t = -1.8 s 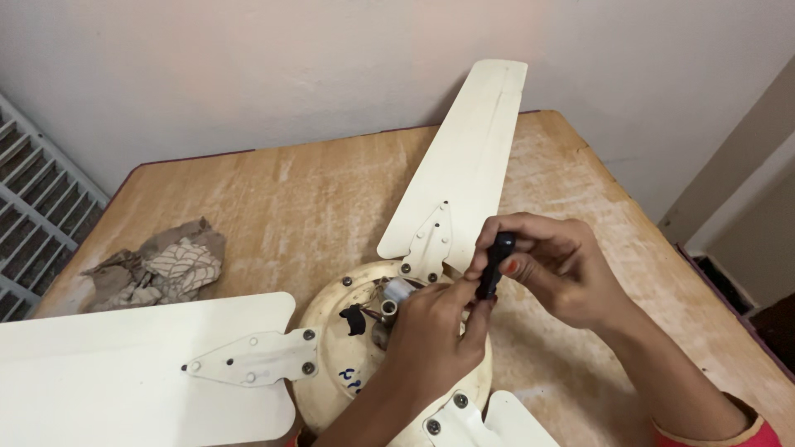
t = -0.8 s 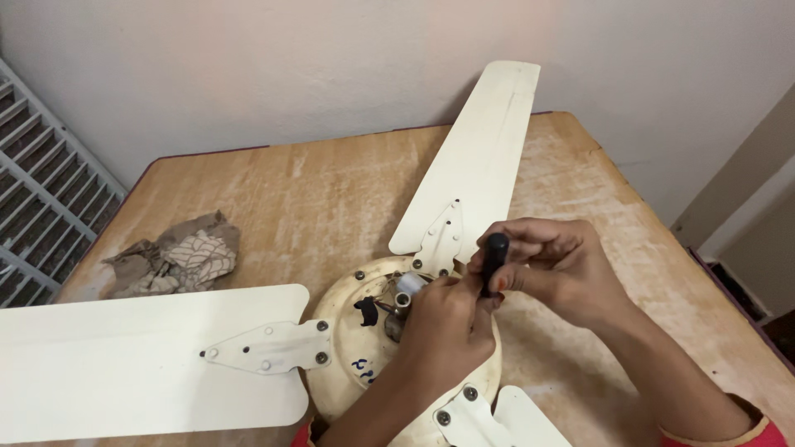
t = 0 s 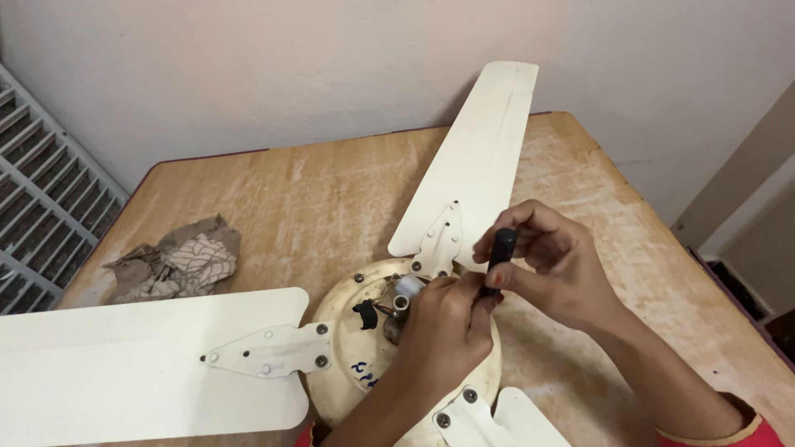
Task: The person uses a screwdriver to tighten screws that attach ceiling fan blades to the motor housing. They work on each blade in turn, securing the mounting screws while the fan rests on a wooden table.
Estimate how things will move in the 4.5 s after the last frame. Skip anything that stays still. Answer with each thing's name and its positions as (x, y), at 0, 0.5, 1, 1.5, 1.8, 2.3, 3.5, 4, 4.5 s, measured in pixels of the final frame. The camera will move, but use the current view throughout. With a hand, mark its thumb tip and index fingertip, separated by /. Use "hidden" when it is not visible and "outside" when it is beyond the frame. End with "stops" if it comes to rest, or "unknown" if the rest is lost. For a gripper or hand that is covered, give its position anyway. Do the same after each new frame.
black-handled screwdriver: (498, 262) (507, 260) (506, 261) (507, 267) (502, 271) (492, 280) (488, 275) (491, 276) (485, 281)
left hand: (486, 298)/(489, 294) (493, 298)/(491, 296) (495, 301)/(491, 297) (499, 302)/(495, 296) (490, 302)/(498, 292) (489, 307)/(485, 293) (493, 301)/(482, 272) (487, 305)/(490, 298) (493, 305)/(488, 289)
right hand: (489, 271)/(495, 237) (514, 249)/(496, 228) (514, 255)/(496, 236) (511, 263)/(494, 242) (507, 267)/(484, 248) (494, 293)/(483, 263) (490, 289)/(492, 257) (500, 275)/(477, 235) (493, 284)/(486, 253)

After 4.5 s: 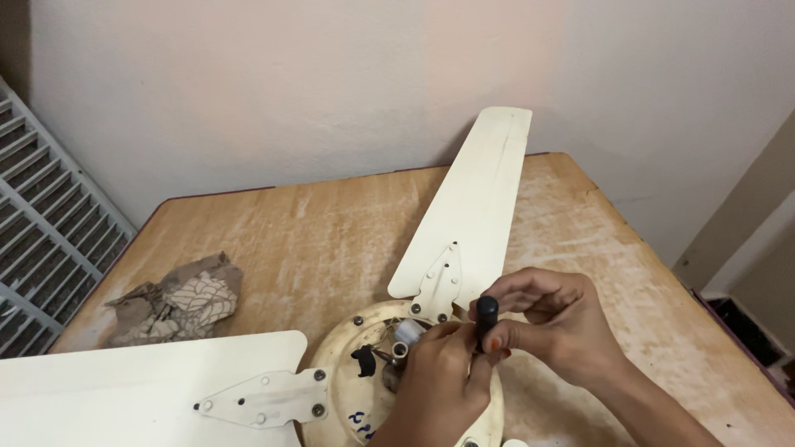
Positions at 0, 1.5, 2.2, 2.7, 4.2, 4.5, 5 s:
black-handled screwdriver: (484, 325) (495, 310) (491, 310) (497, 309) (495, 321) stops
right hand: (493, 329)/(485, 296) (493, 321)/(482, 283) (487, 326)/(480, 285) (497, 321)/(491, 279) (503, 320)/(485, 294) stops

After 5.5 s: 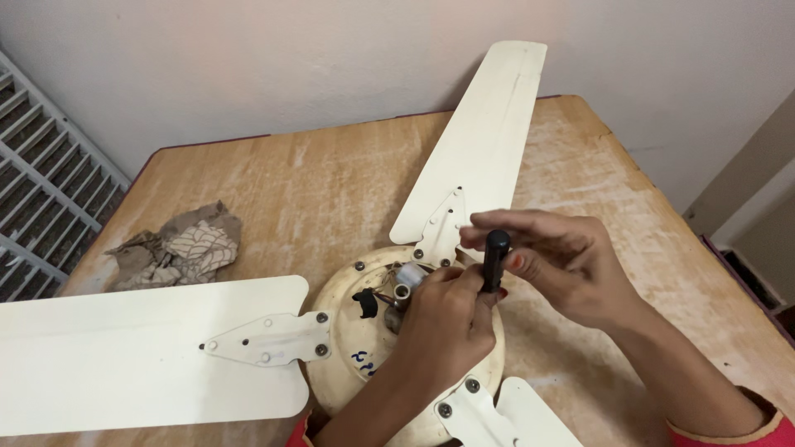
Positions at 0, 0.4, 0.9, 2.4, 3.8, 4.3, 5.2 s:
right hand: (504, 262)/(484, 223) (504, 269)/(494, 234) (500, 279)/(488, 245) (498, 290)/(481, 253) (503, 277)/(494, 238) (497, 278)/(485, 244) (499, 282)/(490, 251)

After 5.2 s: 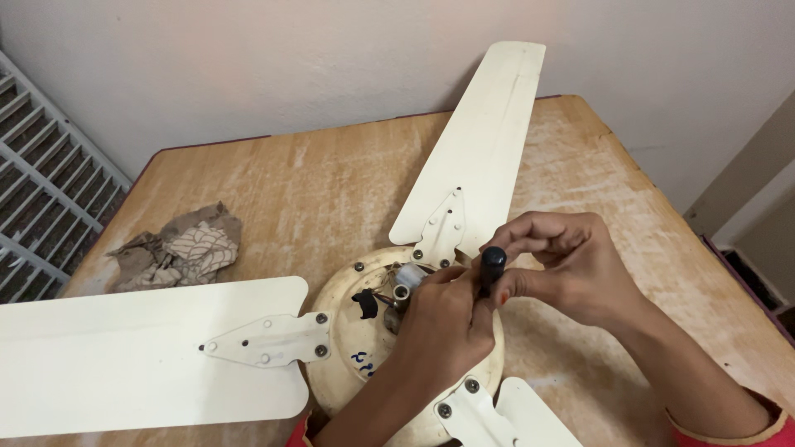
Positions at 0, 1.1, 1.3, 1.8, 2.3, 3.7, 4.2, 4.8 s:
black-handled screwdriver: (489, 273) (495, 269) (496, 271) (495, 269) (500, 262) (498, 263) (499, 263) (495, 254)
right hand: (498, 282)/(489, 252) (496, 283)/(475, 256) (503, 289)/(493, 252) (498, 285)/(481, 249) (495, 286)/(495, 242) (504, 270)/(487, 239) (502, 283)/(498, 240) (494, 319)/(489, 299)

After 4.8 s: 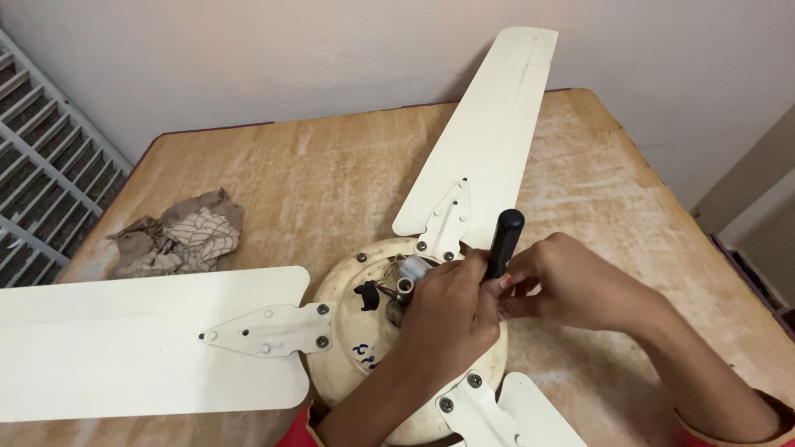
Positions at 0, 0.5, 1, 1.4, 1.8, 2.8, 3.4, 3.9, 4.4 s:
black-handled screwdriver: (502, 248) (499, 243) (503, 244) (501, 243) (506, 244) (514, 249) (520, 247) stops
left hand: (492, 284)/(493, 276) (497, 280)/(488, 281) (491, 285)/(487, 280) (491, 284)/(487, 278) (494, 285)/(487, 280) (510, 289)/(496, 282) stops
right hand: (499, 314)/(493, 294) (501, 308)/(507, 301) (494, 309)/(493, 298) (498, 311)/(498, 302) (498, 311)/(495, 306) (517, 261)/(500, 217) (524, 255)/(505, 216) (529, 253)/(509, 222) (534, 251)/(522, 225)

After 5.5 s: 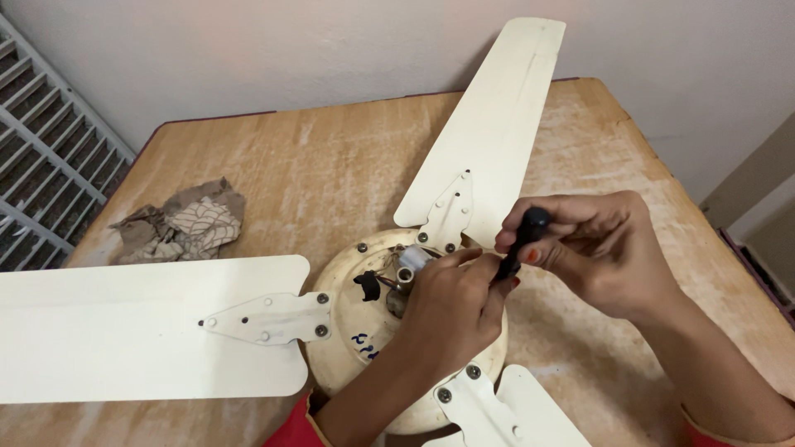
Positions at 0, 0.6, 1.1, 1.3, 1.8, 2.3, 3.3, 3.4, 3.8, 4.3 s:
black-handled screwdriver: (520, 246) (512, 239) (505, 240) (511, 243) stops
left hand: (507, 280)/(500, 277) (510, 277)/(498, 265) (491, 282)/(495, 266) (492, 284)/(497, 269) (495, 283)/(497, 264) (493, 285)/(497, 275) (493, 287)/(506, 250) (495, 283)/(502, 261) (498, 286)/(507, 264) (494, 288)/(501, 239)
right hand: (522, 251)/(509, 225) (509, 247)/(514, 201) (496, 244)/(506, 200) (515, 250)/(497, 199) (514, 255)/(513, 207) (511, 251)/(512, 199) (506, 258)/(505, 212) (506, 257)/(501, 216) (507, 267)/(499, 226) (505, 261)/(501, 218)

